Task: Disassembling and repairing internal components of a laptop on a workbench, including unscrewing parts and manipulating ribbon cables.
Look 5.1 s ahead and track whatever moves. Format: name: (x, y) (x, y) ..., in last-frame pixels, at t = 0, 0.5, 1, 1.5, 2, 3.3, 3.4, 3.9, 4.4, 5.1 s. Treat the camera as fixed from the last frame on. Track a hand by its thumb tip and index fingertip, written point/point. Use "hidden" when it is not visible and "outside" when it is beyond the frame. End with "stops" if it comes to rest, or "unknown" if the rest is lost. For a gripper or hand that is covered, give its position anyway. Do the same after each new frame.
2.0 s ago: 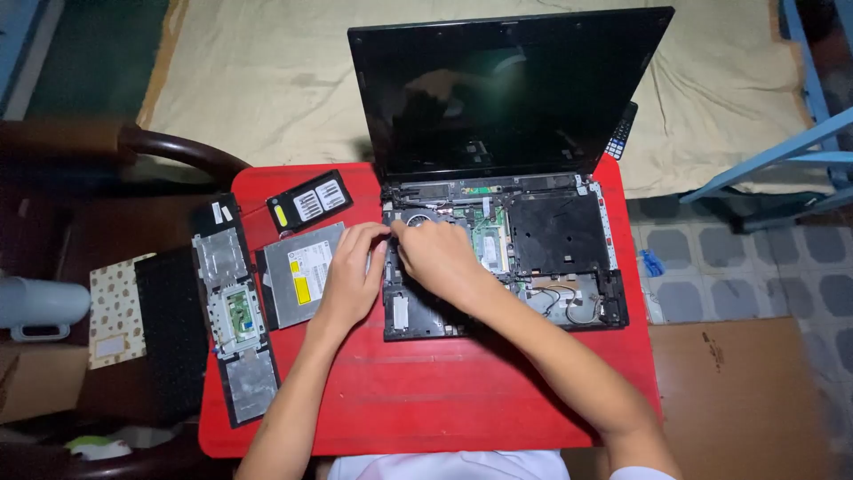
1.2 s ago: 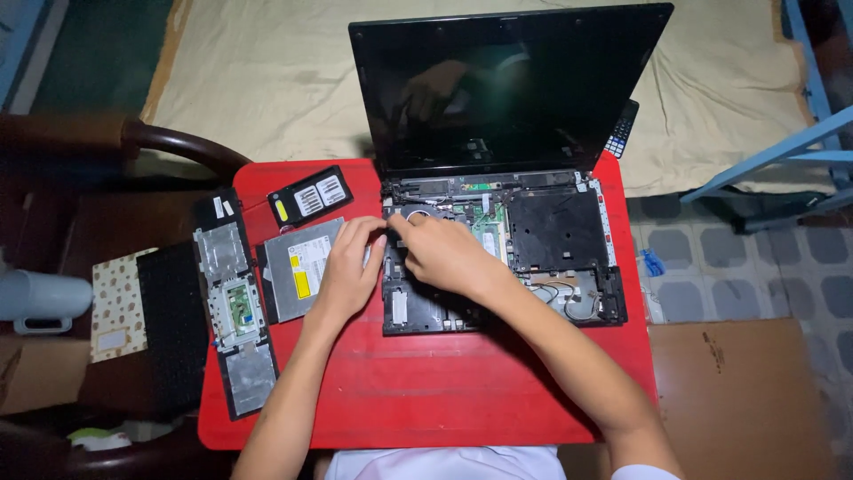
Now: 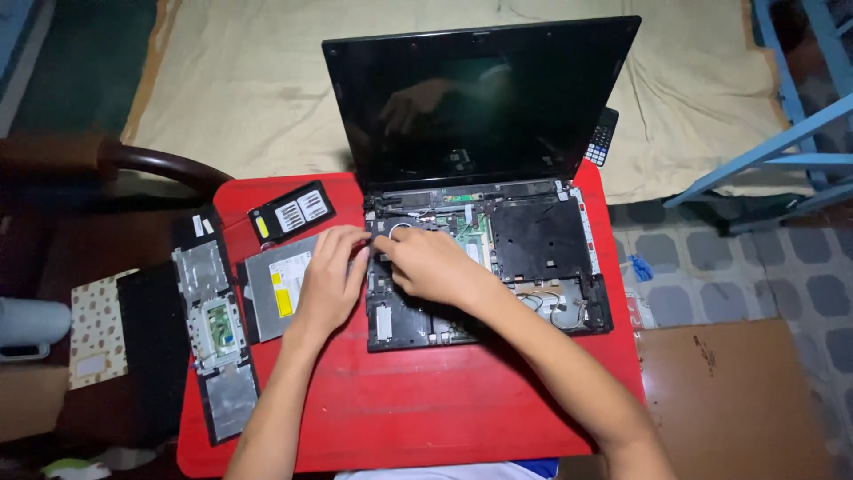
small white-handled screwdriver: hidden hidden hidden hidden hidden (584, 186) (570, 190) (511, 226) (508, 208) hidden
left hand: (365, 250)/(369, 238) (327, 236)/(332, 226) (298, 230)/(306, 222) (339, 247)/(344, 237) (343, 247)/(346, 237) (372, 250)/(374, 235) (365, 246)/(365, 232) (364, 247)/(363, 231) (397, 265)/(398, 246) (391, 265)/(392, 245)
right hand: (395, 267)/(386, 248) (390, 261)/(384, 250) (396, 269)/(389, 262) (385, 266)/(382, 255) (399, 263)/(382, 244) (564, 186)/(554, 169) (552, 188)/(541, 171) (509, 213)/(501, 208) (507, 209)/(500, 207) (498, 228)/(490, 216)

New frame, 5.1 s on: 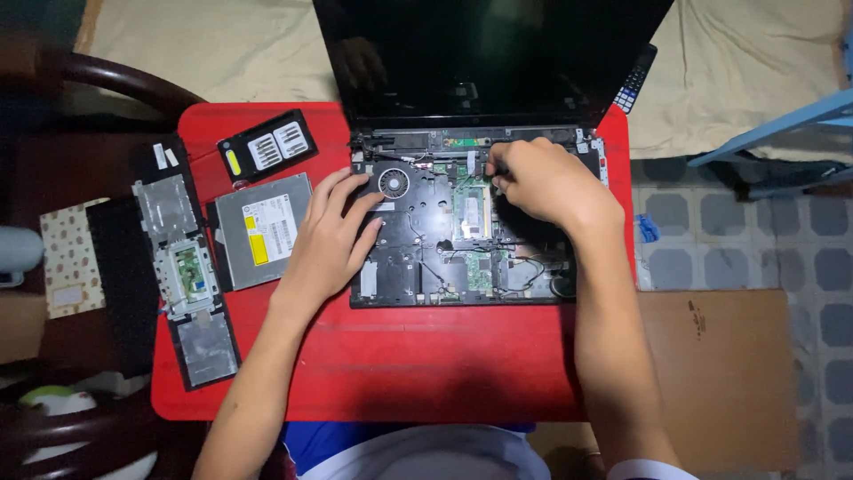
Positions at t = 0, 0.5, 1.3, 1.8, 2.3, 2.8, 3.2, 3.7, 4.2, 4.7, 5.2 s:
small white-handled screwdriver: hidden hidden hidden hidden hidden (514, 188) (523, 168) (513, 170) stops
left hand: (379, 218)/(381, 196) (379, 222)/(382, 199) (381, 227)/(386, 205) (378, 228)/(382, 204) (375, 228)/(380, 205) (439, 212)/(446, 188) (436, 194)/(441, 179) (436, 199)/(444, 174) stops
right hand: (503, 184)/(496, 169) (496, 187)/(495, 175) (491, 180)/(492, 176) (500, 190)/(489, 156) (494, 190)/(485, 153) (510, 198)/(506, 183) (500, 174)/(498, 168) (489, 165)/(493, 144) (486, 155)/(485, 141) (488, 154)/(486, 149) (489, 154)/(485, 137)

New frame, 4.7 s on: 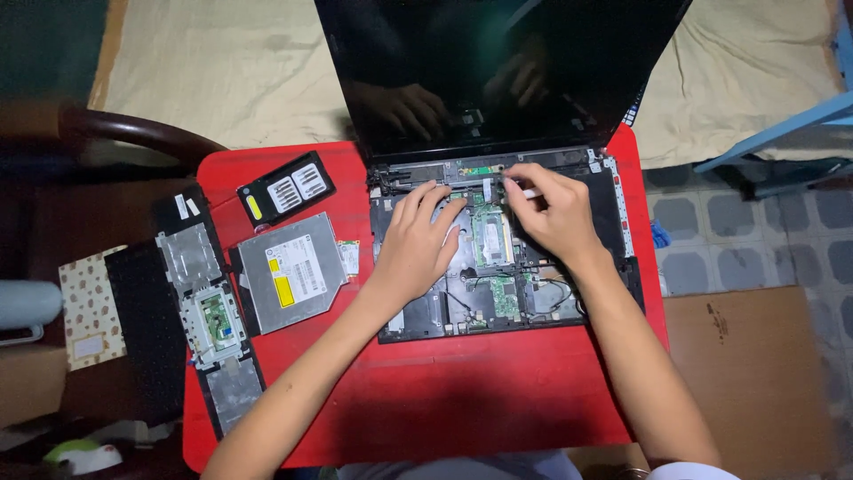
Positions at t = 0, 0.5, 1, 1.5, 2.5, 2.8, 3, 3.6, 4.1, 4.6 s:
small white-handled screwdriver: (529, 193) (527, 193) (523, 189) (527, 190) (533, 191) (534, 194) (531, 193) (514, 191) (511, 191) (504, 195)
right hand: (505, 183)/(503, 178) (506, 183)/(502, 166) (502, 186)/(501, 172) (510, 192)/(511, 160) (505, 181)/(502, 174) (508, 181)/(504, 174) (511, 182)/(500, 172) (496, 188)/(492, 167) (492, 191)/(490, 169) (487, 194)/(485, 178)

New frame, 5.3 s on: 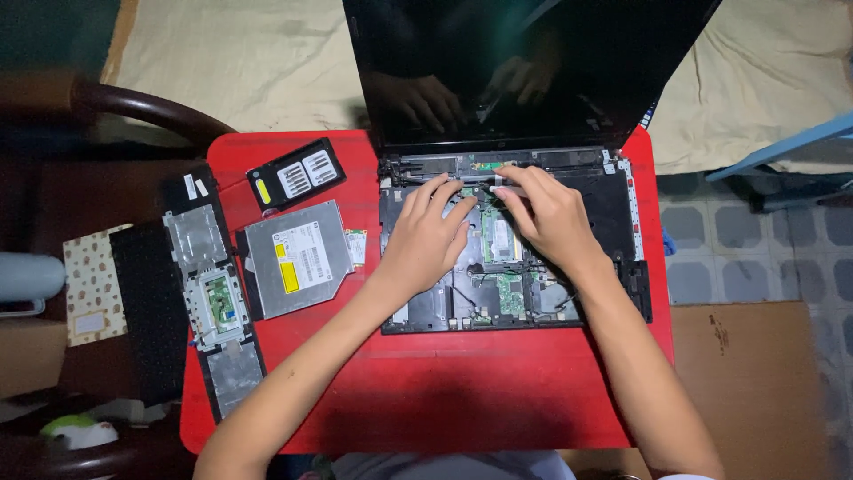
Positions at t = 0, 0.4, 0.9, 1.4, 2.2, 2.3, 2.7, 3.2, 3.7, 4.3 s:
left hand: (464, 222)/(471, 201) (464, 222)/(473, 200) (463, 222)/(472, 201) (465, 221)/(472, 200) (448, 205)/(463, 191) (403, 180)/(417, 165) (391, 217)/(402, 209) (396, 240)/(396, 202) stops
right hand: (498, 190)/(496, 174) (498, 193)/(492, 177) (501, 192)/(494, 176) (494, 186)/(493, 162) (497, 173)/(493, 154) (493, 172)/(493, 156) (494, 179)/(491, 159) (498, 175)/(495, 170) (495, 178)/(490, 171) (492, 182)/(486, 168)

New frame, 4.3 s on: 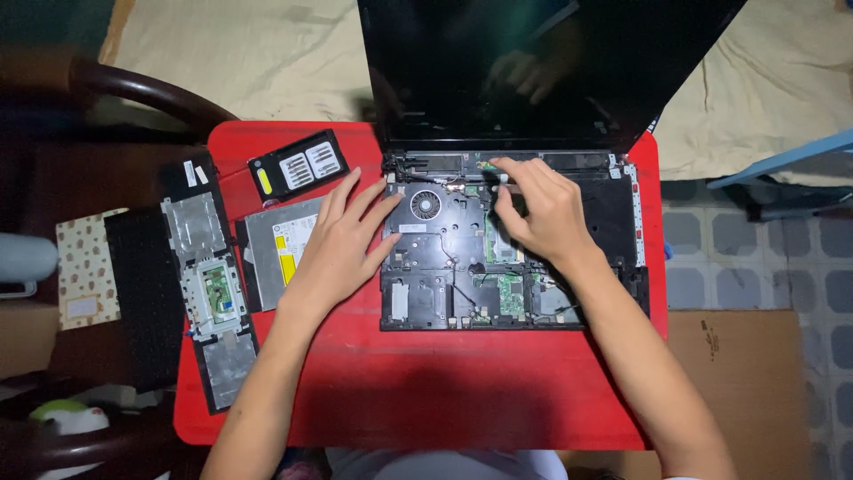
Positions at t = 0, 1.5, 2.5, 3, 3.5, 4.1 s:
left hand: (397, 236)/(398, 200) (392, 226)/(390, 203) (391, 213)/(385, 212) (395, 198)/(375, 216) (395, 189)/(376, 201) (393, 181)/(368, 176)

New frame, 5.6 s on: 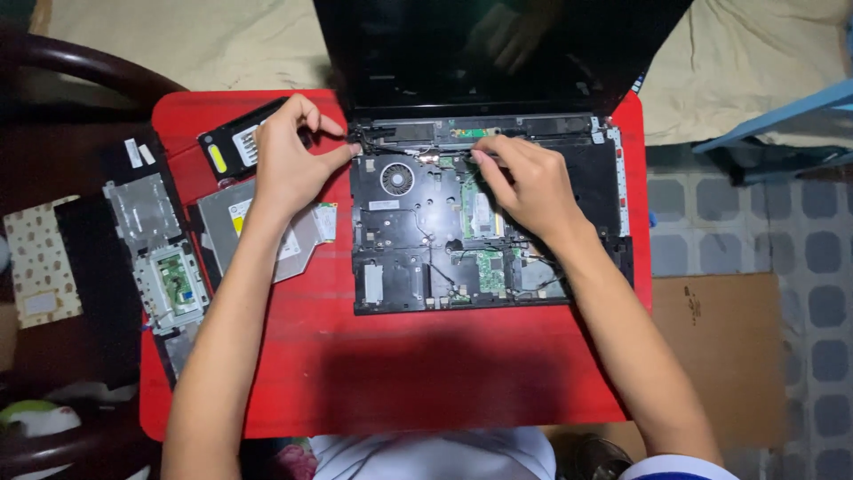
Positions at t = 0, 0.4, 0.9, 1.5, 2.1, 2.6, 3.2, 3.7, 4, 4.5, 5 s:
left hand: (351, 149)/(315, 132) (359, 148)/(315, 130) (364, 146)/(320, 132) (346, 151)/(330, 135) (360, 202)/(362, 178) (367, 202)/(361, 176) (367, 202)/(360, 174) (372, 199)/(361, 175) (375, 197)/(361, 174) (376, 200)/(362, 175) (374, 209)/(360, 174)
right hand: (476, 153)/(473, 150) (479, 154)/(476, 149) (478, 155)/(473, 115) (478, 150)/(470, 131) (476, 149)/(467, 139) (475, 150)/(465, 141) (475, 156)/(463, 133) (475, 160)/(460, 128) (471, 161)/(449, 136) (471, 158)/(457, 142) (472, 157)/(464, 146)

